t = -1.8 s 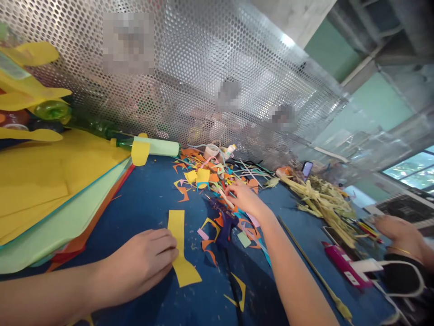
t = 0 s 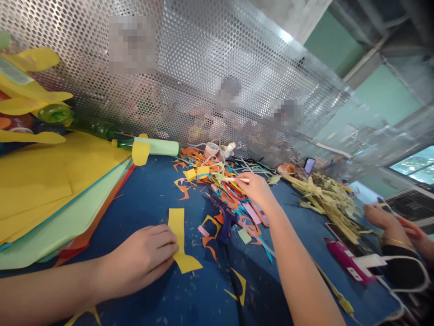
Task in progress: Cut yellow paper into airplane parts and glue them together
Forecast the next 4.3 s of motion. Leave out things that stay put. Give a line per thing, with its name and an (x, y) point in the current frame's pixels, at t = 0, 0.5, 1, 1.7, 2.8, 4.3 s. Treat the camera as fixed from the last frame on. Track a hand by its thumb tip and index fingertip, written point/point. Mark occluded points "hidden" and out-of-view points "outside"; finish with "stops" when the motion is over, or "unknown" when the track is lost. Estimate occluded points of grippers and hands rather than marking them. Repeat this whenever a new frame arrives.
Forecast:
right hand: (236, 180)/(236, 181) (224, 193)/(230, 194) (230, 189)/(229, 187) (224, 184)/(223, 185) (220, 185)/(219, 187) (246, 167)/(246, 166)

